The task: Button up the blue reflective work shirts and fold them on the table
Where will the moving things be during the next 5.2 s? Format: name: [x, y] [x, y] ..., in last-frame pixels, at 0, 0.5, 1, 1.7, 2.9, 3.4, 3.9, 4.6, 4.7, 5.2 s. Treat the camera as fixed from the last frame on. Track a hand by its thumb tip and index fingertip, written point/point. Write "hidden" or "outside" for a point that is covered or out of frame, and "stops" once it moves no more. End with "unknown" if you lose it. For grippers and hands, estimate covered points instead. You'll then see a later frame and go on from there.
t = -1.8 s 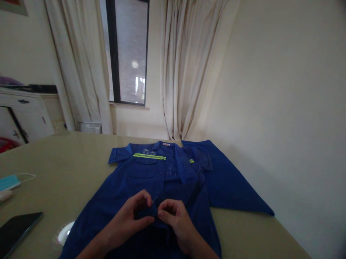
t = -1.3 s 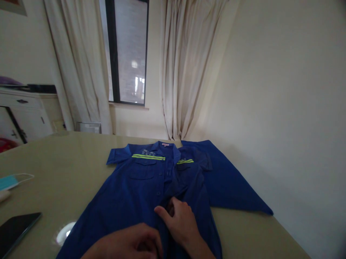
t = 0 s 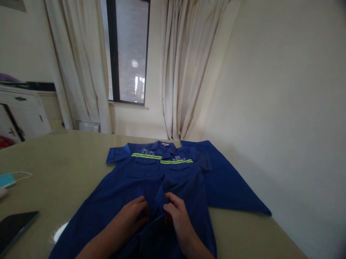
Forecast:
left hand: [145, 218]/[149, 219] [152, 213]/[155, 215] [151, 214]/[156, 215] [151, 212]/[155, 209] [154, 206]/[150, 205] [153, 205]/[152, 201] [154, 205]/[153, 205] [154, 205]/[150, 207] [154, 206]/[149, 207] [155, 207]/[152, 209]
right hand: [164, 206]/[160, 199] [157, 210]/[156, 214] [159, 214]/[156, 214] [159, 213]/[155, 216] [158, 212]/[153, 212] [159, 208]/[154, 207] [158, 207]/[153, 204] [158, 211]/[156, 210] [159, 211]/[155, 211] [157, 213]/[154, 213]

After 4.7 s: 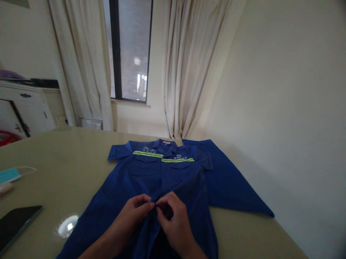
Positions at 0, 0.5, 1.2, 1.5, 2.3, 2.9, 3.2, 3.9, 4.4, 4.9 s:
blue work shirt with reflective stripe: [155, 186] [155, 186] [155, 186] [155, 185] [156, 185] [155, 188] [153, 196] [152, 207] [159, 190] [159, 185]
left hand: [155, 204]/[151, 205] [156, 205]/[153, 207] [156, 203]/[152, 209] [156, 204]/[153, 208] [155, 199]/[156, 200] [154, 202]/[157, 202] [120, 258]/[128, 223] unknown
right hand: [160, 209]/[156, 208] [158, 211]/[155, 211] [158, 212]/[154, 212] [156, 211]/[152, 213] [158, 200]/[159, 204] [161, 195]/[159, 199] outside/[186, 240] [210, 249]/[207, 247] [168, 183]/[165, 182] [161, 187]/[165, 172]

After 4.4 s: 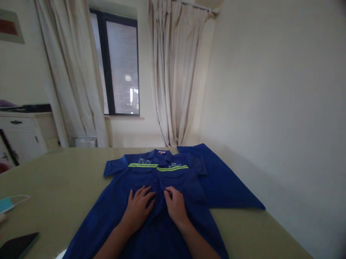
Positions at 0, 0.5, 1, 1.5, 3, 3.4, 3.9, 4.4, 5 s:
blue work shirt with reflective stripe: [156, 199] [155, 193] [154, 196] [154, 197] [153, 205] [149, 205] [158, 200] [156, 205] [154, 209]
left hand: [152, 199]/[157, 193] [151, 196]/[155, 201] [152, 197]/[155, 197] [150, 198]/[157, 190] [146, 221]/[149, 202] [141, 225]/[149, 213] [155, 195]/[158, 195] [153, 191]/[154, 194] [152, 192]/[155, 193]
right hand: [165, 191]/[162, 190] [158, 195]/[161, 180] [158, 195]/[159, 185] [157, 193]/[154, 190] [154, 222]/[155, 202] [156, 196]/[158, 191] [164, 183]/[160, 185] [161, 184]/[161, 180] [158, 191]/[156, 183]

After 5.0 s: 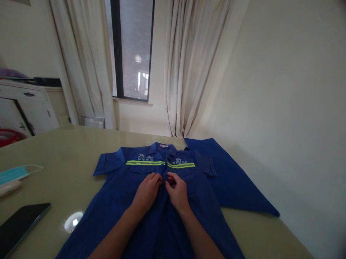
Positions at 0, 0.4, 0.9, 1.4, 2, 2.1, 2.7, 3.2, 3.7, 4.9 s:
blue work shirt with reflective stripe: [161, 199] [159, 200] [159, 200] [162, 200] [158, 204] [159, 207] [165, 202] stops
left hand: [159, 181]/[162, 183] [158, 184]/[162, 185] [160, 179]/[160, 179] [161, 185]/[165, 184] [155, 190]/[158, 177] [155, 197]/[159, 183] [164, 176]/[163, 174] [163, 177]/[164, 178] [162, 177]/[164, 177] [161, 176]/[165, 175]
right hand: [166, 181]/[164, 173] [164, 184]/[160, 176] [163, 183]/[161, 178] [164, 180]/[167, 179] [162, 189]/[164, 182] [161, 183]/[164, 183] [172, 171]/[170, 174] [168, 173]/[167, 171] [167, 175]/[166, 169] [166, 177]/[163, 173]

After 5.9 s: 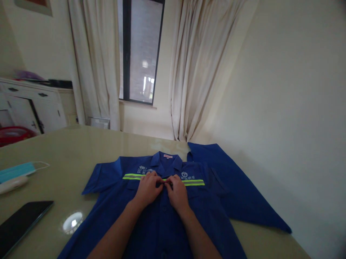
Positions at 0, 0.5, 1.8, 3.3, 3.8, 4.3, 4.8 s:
blue work shirt with reflective stripe: [163, 206] [164, 205] [161, 198] [164, 210] [164, 210] [160, 196] [158, 198]
left hand: [161, 183]/[164, 183] [163, 181]/[164, 183] [164, 174]/[166, 166] unknown
right hand: [168, 183]/[165, 184] [170, 178]/[167, 180] [222, 173]/[222, 173] outside/[214, 246] [180, 245]/[182, 206] [159, 195]/[162, 181] [159, 196]/[162, 181]

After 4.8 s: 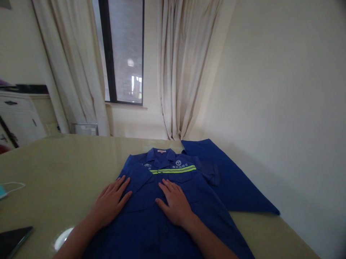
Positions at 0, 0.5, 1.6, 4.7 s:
left hand: [130, 192]/[130, 178] [139, 196]/[139, 180] [136, 197]/[137, 181] [90, 175]/[95, 162]
right hand: [156, 200]/[158, 184] [205, 166]/[211, 164] [187, 159]/[187, 155] [221, 154]/[215, 153]

